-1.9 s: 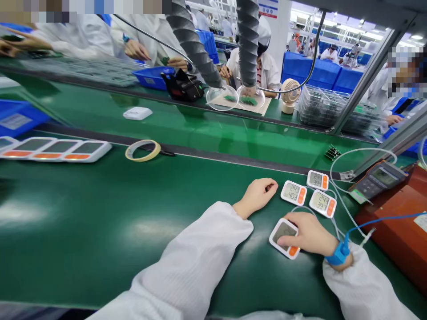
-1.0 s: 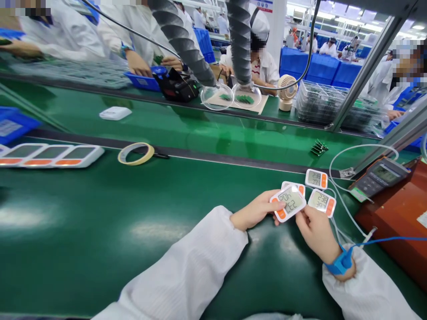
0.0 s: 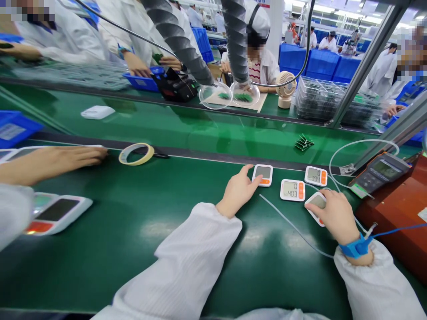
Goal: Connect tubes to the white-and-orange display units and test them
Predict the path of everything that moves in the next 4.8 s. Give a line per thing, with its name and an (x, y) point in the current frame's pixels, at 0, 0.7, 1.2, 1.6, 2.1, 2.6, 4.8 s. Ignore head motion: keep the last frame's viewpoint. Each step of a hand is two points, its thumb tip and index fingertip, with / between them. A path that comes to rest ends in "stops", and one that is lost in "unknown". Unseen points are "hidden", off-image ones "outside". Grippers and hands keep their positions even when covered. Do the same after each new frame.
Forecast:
white-and-orange display unit: (316, 206) (289, 200) (254, 166) (238, 160) (245, 169) (247, 172) (247, 172)
white-and-orange display unit: (292, 190) (292, 190) (292, 190) (292, 190) (292, 190) (293, 191) (226, 167)
thin translucent tube: hidden (308, 206) (288, 216) stops
left hand: (262, 176)/(255, 167) (295, 204)/(296, 197) (262, 173)/(258, 166) (246, 166)/(235, 155) (244, 168)/(242, 163) (286, 193)/(283, 204) (298, 220)/(303, 219)
right hand: (308, 204)/(318, 196) (302, 203)/(297, 207) (289, 215)/(286, 213) (297, 205)/(302, 183) (296, 203)/(302, 179) (296, 203)/(304, 187) (313, 184)/(330, 169)

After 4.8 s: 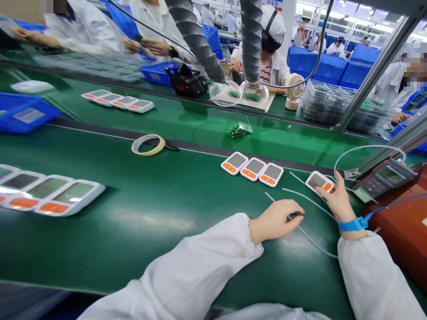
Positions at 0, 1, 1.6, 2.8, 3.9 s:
white-and-orange display unit: (235, 163) (235, 163) (235, 163) (235, 168) (177, 109)
white-and-orange display unit: (320, 184) (300, 201) (216, 146) hidden (143, 100)
thin translucent tube: (302, 181) (336, 202) (328, 196) stops
left hand: (303, 219)/(307, 218) (306, 215)/(301, 199) (209, 148)/(209, 141) (231, 182)/(229, 162) (272, 183)/(260, 163)
right hand: (318, 186)/(334, 172) (309, 201)/(308, 206) (300, 204)/(299, 196) (300, 204)/(297, 201) (300, 203)/(295, 201)

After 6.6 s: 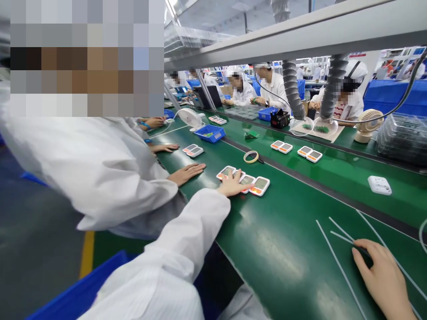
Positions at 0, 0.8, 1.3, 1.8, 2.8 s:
white-and-orange display unit: (260, 186) (314, 192) stops
white-and-orange display unit: (246, 182) (297, 188) stops
white-and-orange display unit: (236, 178) (283, 181) stops
white-and-orange display unit: (226, 173) (272, 175) stops
left hand: (253, 185)/(239, 170) (282, 191)/(277, 180) (278, 190)/(275, 181) (285, 199)/(286, 188) (309, 217)/(315, 205)

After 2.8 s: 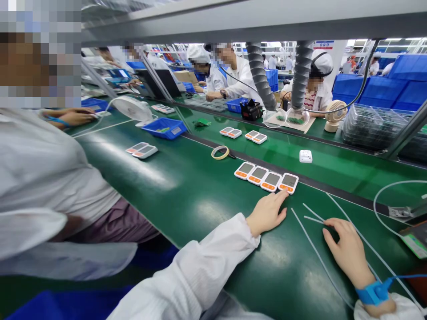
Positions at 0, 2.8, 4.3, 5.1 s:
white-and-orange display unit: (288, 183) (324, 232) stops
left hand: (284, 208)/(289, 195) (332, 214)/(337, 219) (331, 210)/(335, 218) (328, 210)/(335, 219)

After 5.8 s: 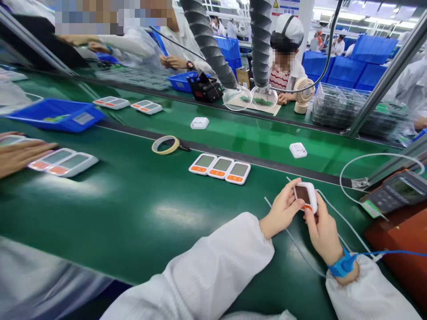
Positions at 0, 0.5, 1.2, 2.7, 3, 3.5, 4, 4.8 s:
white-and-orange display unit: (306, 197) (309, 199) (309, 199) (309, 199) (309, 199) (309, 199) (334, 194) (333, 189)
thin translucent tube: hidden hidden hidden hidden hidden hidden (317, 216) (302, 205)
left hand: (305, 202)/(301, 181) (312, 209)/(307, 187) (311, 208)/(309, 193) (313, 209)/(309, 192) (313, 209)/(309, 192) (312, 209)/(309, 194) (308, 211)/(312, 208) (292, 192)/(300, 186)
right hand: (308, 210)/(311, 193) (316, 203)/(309, 202) (315, 204)/(315, 191) (315, 204)/(315, 190) (315, 204)/(316, 190) (315, 205)/(316, 190) (339, 197)/(344, 187) (300, 219)/(295, 217)

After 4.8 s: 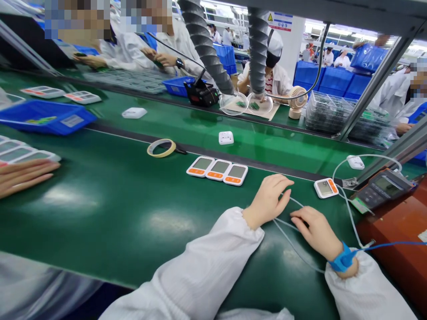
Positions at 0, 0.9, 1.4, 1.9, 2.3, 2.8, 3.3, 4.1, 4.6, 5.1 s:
white-and-orange display unit: (236, 174) (284, 189) (291, 198) (292, 201) (293, 202) (294, 203) (294, 203) (294, 204) stops
thin translucent tube: (297, 203) (299, 201) (298, 212) (304, 207) (309, 208) (309, 210) (310, 210) stops
left hand: (288, 191)/(295, 185) (286, 195)/(285, 177) (292, 196)/(296, 187) (297, 197)/(300, 190) (299, 197)/(302, 192) (301, 198)/(305, 191) (301, 198)/(305, 191) (302, 200)/(306, 191) stops
right hand: (295, 216)/(291, 215) (308, 206)/(301, 200) (300, 216)/(294, 211) (304, 210)/(300, 208) (306, 208)/(303, 209) (304, 209)/(302, 212) stops

